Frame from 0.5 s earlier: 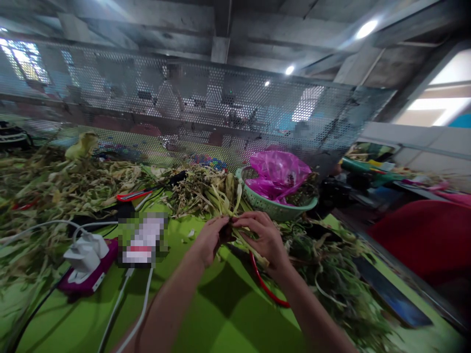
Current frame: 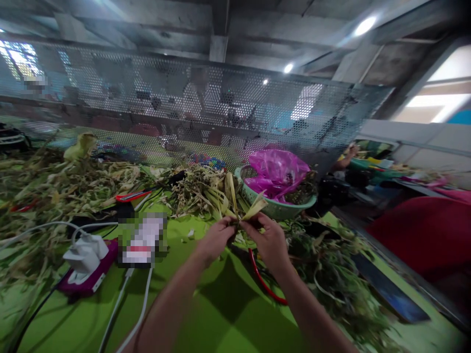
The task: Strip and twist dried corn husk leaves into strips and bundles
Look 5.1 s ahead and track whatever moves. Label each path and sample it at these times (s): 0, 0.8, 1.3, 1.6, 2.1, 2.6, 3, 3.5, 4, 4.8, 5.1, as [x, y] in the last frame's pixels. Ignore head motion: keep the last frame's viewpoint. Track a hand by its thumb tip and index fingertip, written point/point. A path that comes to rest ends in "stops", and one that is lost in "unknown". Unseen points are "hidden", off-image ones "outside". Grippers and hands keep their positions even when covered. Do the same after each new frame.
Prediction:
left hand: [239, 228]/[242, 228] [234, 222]/[234, 225] [238, 230]/[239, 231] [242, 231]/[243, 229] [238, 232]/[242, 229] [236, 234]/[238, 234] [238, 229]/[232, 223] [236, 232]/[236, 225] [237, 232]/[236, 225] [237, 225]/[233, 221] [236, 224]/[233, 219]
right hand: [243, 221]/[243, 223] [242, 224]/[240, 222] [240, 222]/[242, 223] [241, 221]/[246, 219] [257, 212]/[247, 206] [239, 228]/[238, 231] [242, 225]/[242, 231] [244, 227]/[253, 239] [246, 226]/[252, 236] stops

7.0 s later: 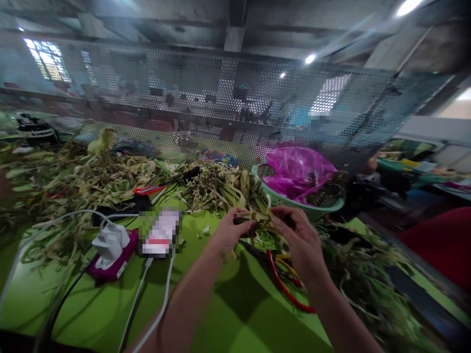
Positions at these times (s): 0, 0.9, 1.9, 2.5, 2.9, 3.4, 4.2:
left hand: [263, 221]/[249, 219] [261, 223]/[258, 220] [253, 225]/[261, 230] [250, 222]/[253, 226] [251, 227]/[255, 227] [265, 223]/[266, 226] [252, 215]/[253, 220]
right hand: [272, 219]/[271, 212] [270, 221]/[267, 211] [262, 223]/[261, 227] [268, 218]/[270, 229] [266, 219]/[261, 221] [270, 219]/[265, 215] [258, 224]/[263, 235]

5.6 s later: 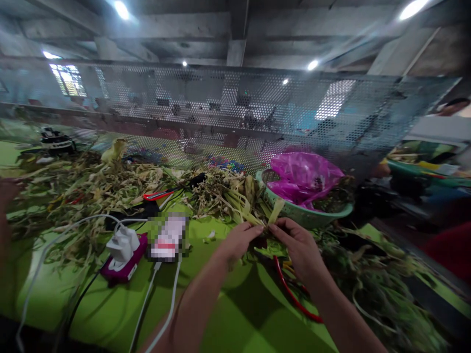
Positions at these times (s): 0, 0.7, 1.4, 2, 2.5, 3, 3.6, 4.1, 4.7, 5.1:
pale green corn husk strip: [266, 228] [257, 222] [258, 222] [270, 233] [257, 222] [254, 222] [254, 221] [258, 227] [261, 231] [261, 229]
left hand: [267, 227]/[268, 232] [256, 214]/[256, 224] [256, 215]/[255, 227] [275, 237]/[274, 244] [254, 218]/[256, 224] [256, 218]/[254, 222] [252, 216]/[254, 222] [259, 223]/[259, 231] [265, 227]/[264, 233] [267, 225]/[264, 232]
right hand: [269, 225]/[271, 230] [262, 229]/[262, 237] [266, 227]/[270, 237] [270, 226]/[269, 225] [269, 227]/[270, 226] [259, 237]/[258, 235] [257, 233]/[258, 236] [264, 229]/[264, 226] [264, 229]/[266, 234] [264, 230]/[267, 230]

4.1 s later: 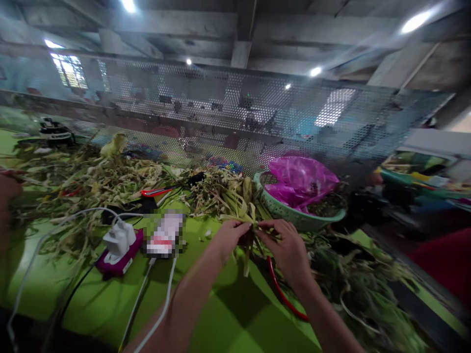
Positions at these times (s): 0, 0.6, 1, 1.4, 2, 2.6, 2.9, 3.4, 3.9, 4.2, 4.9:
pale green corn husk strip: [253, 227] [256, 231] [256, 229] [260, 226] [266, 235] [270, 235] [263, 228] [259, 225] [258, 228] [262, 227] [263, 229]
left hand: [255, 223]/[254, 231] [260, 227]/[259, 233] [262, 225]/[259, 232] [265, 231]/[265, 234] [279, 246]/[278, 244] [280, 248]/[276, 254] [268, 236]/[271, 239] [261, 224]/[258, 229] [262, 227]/[259, 230] [262, 230]/[263, 229] [264, 230]/[262, 235]
right hand: [259, 229]/[259, 226] [260, 228]/[261, 233] [259, 230]/[262, 230] [264, 227]/[265, 227] [273, 224]/[273, 228] [272, 224]/[272, 226] [282, 218]/[278, 227] [265, 228]/[265, 232] [267, 226]/[268, 230] [267, 226]/[262, 228] [272, 222]/[272, 221]

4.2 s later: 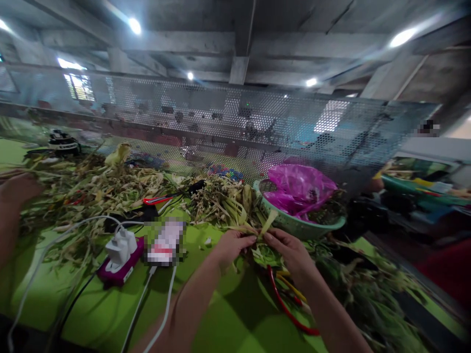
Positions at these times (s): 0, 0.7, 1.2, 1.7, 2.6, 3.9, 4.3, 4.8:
left hand: [261, 239]/[262, 238] [263, 238]/[261, 243] [251, 227]/[255, 231] [256, 235]/[257, 232] [260, 237]/[262, 239] [259, 237]/[260, 228] [260, 243]/[261, 229] [260, 241]/[261, 239]
right hand: [265, 235]/[261, 236] [270, 231]/[271, 229] [256, 238]/[257, 238] [260, 240]/[258, 242] [267, 232]/[267, 232] [260, 235]/[259, 234] [263, 236]/[262, 232] [259, 237]/[262, 243]

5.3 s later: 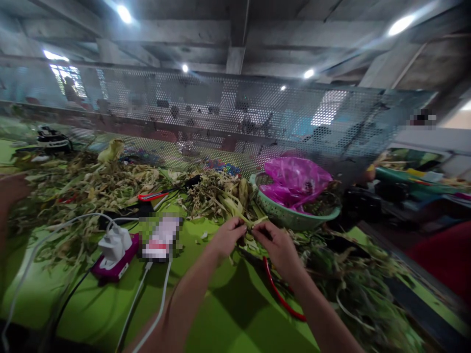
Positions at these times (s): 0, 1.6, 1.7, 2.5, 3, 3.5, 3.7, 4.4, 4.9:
pale green corn husk strip: [249, 225] [239, 216] [241, 218] [249, 224] [241, 220] [239, 216] [239, 215] [254, 229] [254, 230]
left hand: [252, 227]/[248, 231] [238, 216]/[235, 221] [241, 217]/[238, 223] [250, 227]/[247, 227] [242, 219]/[237, 216] [237, 217]/[234, 219] [236, 219]/[234, 217] [254, 236]/[258, 230] [257, 241]/[260, 240]

